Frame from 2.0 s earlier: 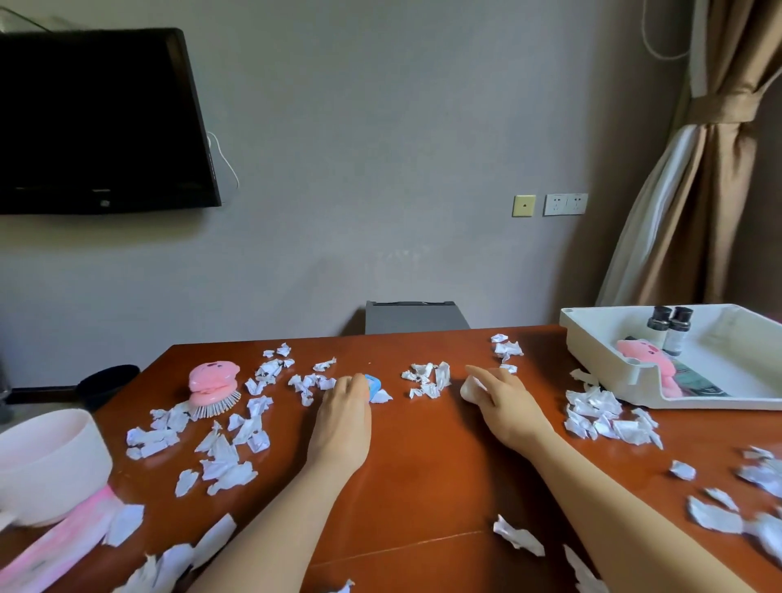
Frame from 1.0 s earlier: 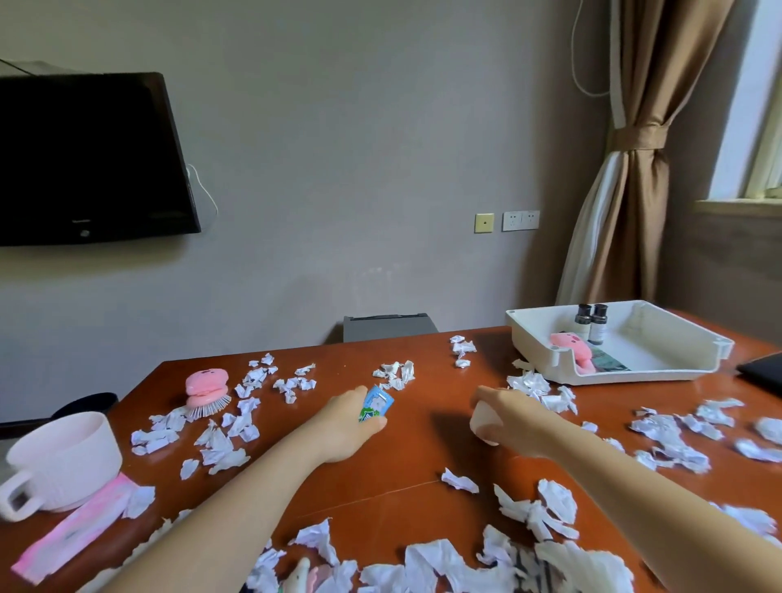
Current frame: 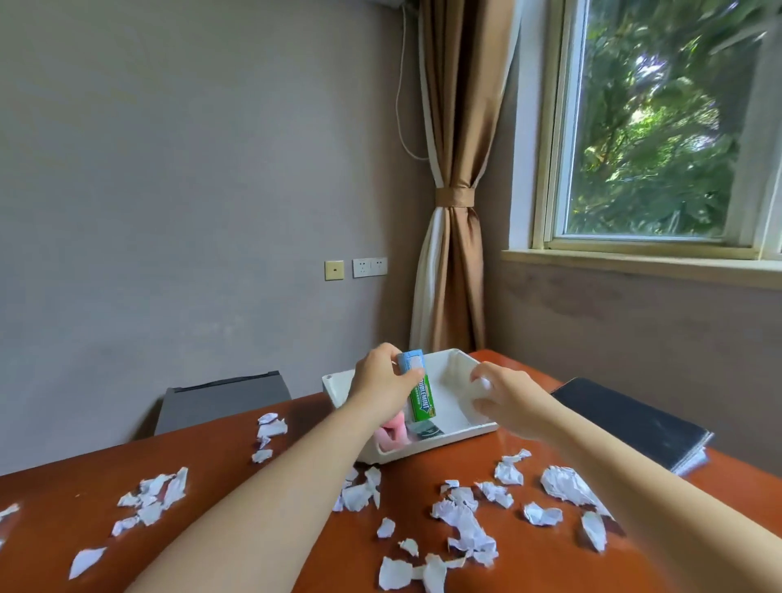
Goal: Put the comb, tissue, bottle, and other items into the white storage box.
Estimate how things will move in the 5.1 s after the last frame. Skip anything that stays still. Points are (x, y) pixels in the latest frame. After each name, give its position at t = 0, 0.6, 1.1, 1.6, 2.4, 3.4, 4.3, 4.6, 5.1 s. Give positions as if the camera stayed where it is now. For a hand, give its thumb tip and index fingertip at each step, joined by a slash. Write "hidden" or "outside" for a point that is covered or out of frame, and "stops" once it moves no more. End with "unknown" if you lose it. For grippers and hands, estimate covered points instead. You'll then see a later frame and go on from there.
green and blue mint tin: (418, 386) (434, 401) (439, 418) (427, 415) stops
small white bottle: (481, 394) (458, 399) (450, 406) stops
left hand: (421, 366)/(409, 363) (428, 380)/(423, 374) (414, 398)/(418, 388) (425, 393)/(417, 389) (315, 496)/(320, 489) unknown
right hand: (475, 398)/(468, 377) (456, 396)/(458, 381) (451, 397)/(454, 392) (448, 383)/(453, 375) (359, 477)/(354, 465) outside outside unknown

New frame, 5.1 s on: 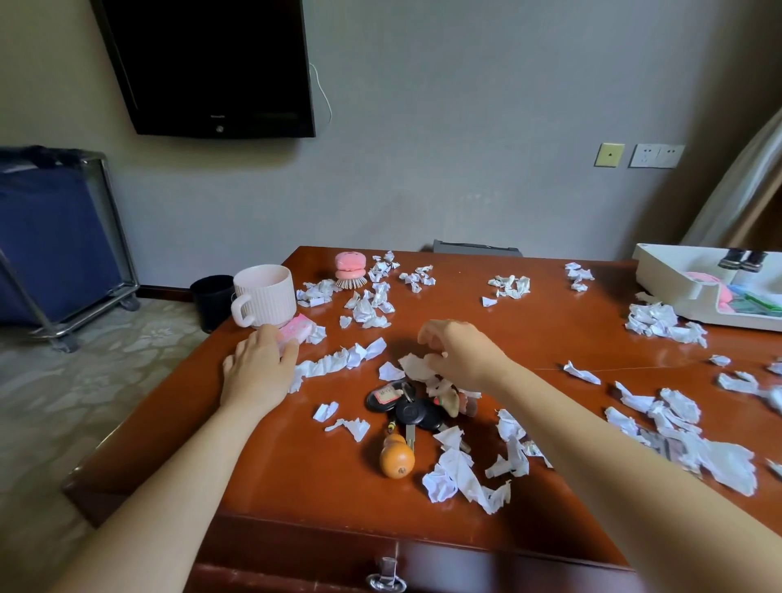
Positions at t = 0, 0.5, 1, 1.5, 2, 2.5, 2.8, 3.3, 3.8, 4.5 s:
pink tissue pack: (291, 333) (299, 345) (327, 341) (429, 320) (604, 314) outside outside outside outside outside
bunch of keys with gourd charm: (412, 413) (414, 415) (455, 372) (554, 316) (716, 308) outside outside outside outside outside
left hand: (289, 338)/(282, 343) (301, 353)/(278, 328) (320, 339)/(310, 338) (405, 316)/(418, 275) (544, 321)/(556, 262) (742, 270)/(739, 250) (779, 230)/outside outside outside outside
right hand: (434, 354)/(419, 343) (418, 385)/(411, 388) (442, 332)/(445, 338) (522, 257)/(523, 269) (683, 236)/(680, 249) outside outside outside outside outside

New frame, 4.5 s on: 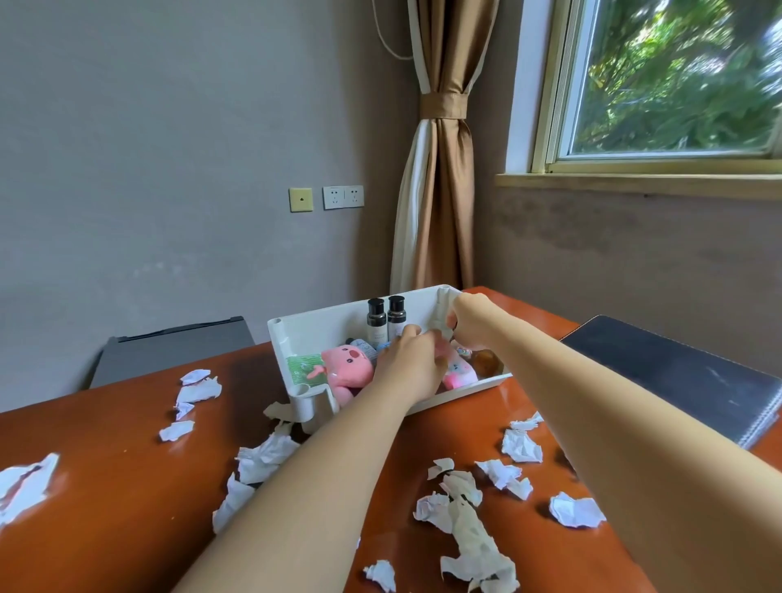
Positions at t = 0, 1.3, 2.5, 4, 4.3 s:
bunch of keys with gourd charm: (480, 359) (483, 378) stops
left hand: (441, 351)/(444, 345) outside unknown
right hand: (457, 334)/(454, 325) outside outside outside outside

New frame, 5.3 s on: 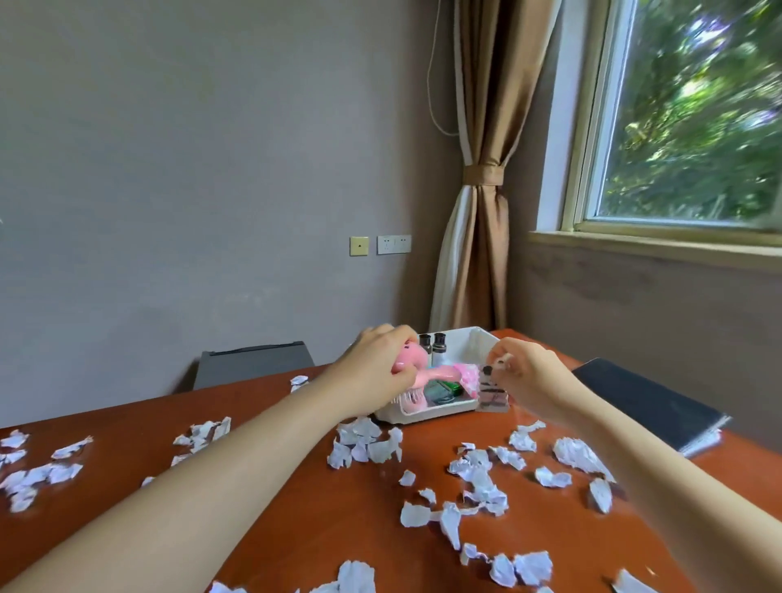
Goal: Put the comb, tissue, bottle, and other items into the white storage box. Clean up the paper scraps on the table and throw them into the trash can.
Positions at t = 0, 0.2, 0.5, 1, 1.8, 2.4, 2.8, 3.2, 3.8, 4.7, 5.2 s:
pink cartoon hair brush: (414, 364) (455, 345) (479, 342) (478, 348) (452, 353) stops
small clear packet of hair clips: (492, 388) (511, 378) (515, 373) (496, 375) (466, 385) (456, 391) stops
left hand: (411, 362)/(419, 340) (444, 348)/(457, 327) (470, 346)/(477, 331) (465, 345)/(468, 333) (439, 382)/(442, 369) (445, 387)/(442, 385) (450, 398)/(446, 401) (407, 511)/(410, 485) outside outside outside
right hand: (500, 361)/(485, 362) (516, 359)/(504, 355) (524, 357)/(512, 353) (504, 360)/(497, 351) (478, 370)/(464, 367) (468, 368)/(457, 362) (478, 389)/(461, 385) (464, 510)/(456, 507) outside outside outside

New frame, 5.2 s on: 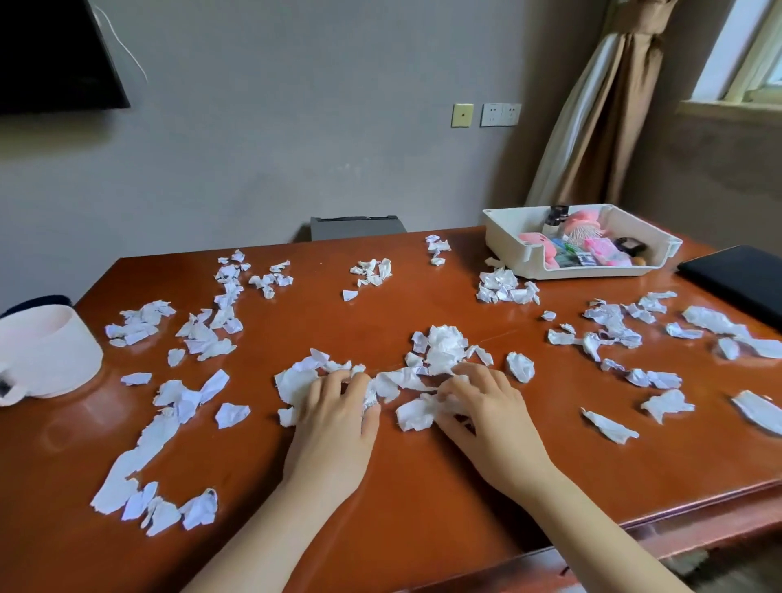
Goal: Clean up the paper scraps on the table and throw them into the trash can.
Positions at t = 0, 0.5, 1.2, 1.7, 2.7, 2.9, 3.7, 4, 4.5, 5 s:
handful of white paper scraps: (348, 391) (360, 386) (346, 384) (330, 373) (585, 386) (756, 485) hidden hidden outside outside
handful of white paper scraps: (447, 401) (448, 401) (472, 383) (480, 385) (710, 395) outside hidden hidden outside hidden
left hand: (383, 405)/(374, 378) (363, 377)/(371, 368) (367, 397)/(355, 379) (334, 375)/(342, 360) (629, 352)/(614, 404) outside/(776, 480) outside outside outside outside
right hand: (435, 412)/(438, 398) (449, 398)/(433, 391) (450, 375)/(475, 395) (444, 369)/(469, 394) (701, 341)/(711, 404) outside outside outside outside outside

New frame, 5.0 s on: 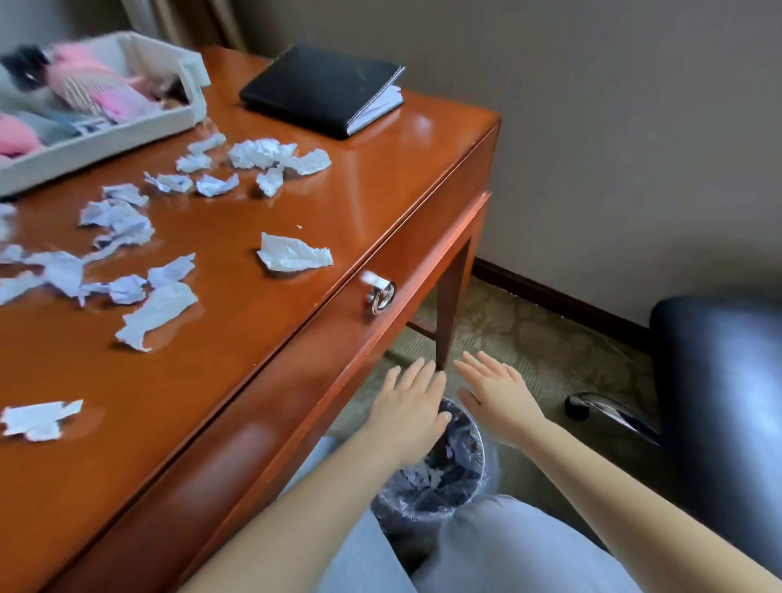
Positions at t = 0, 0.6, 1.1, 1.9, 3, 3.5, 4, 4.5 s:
handful of white paper scraps: (141, 300) (141, 300) (141, 300) (98, 224) (85, 229) (73, 222) (46, 227) (40, 223)
handful of white paper scraps: (274, 158) (274, 158) (274, 158) (242, 177) (230, 203) (242, 214) (280, 223) hidden
left hand: (448, 403)/(441, 358) (306, 355)/(318, 266) (172, 315)/(81, 244) (97, 222)/(81, 190) (68, 209)/(80, 199) (55, 193)/(67, 233) (47, 192)/(41, 203) (54, 174)/(42, 251)
right hand: (459, 386)/(453, 355) (377, 285)/(357, 233) (232, 281)/(236, 208) (216, 192)/(220, 157) (223, 184)/(220, 183) (193, 177)/(235, 199) (227, 170)/(234, 177) (178, 100)/(230, 143)

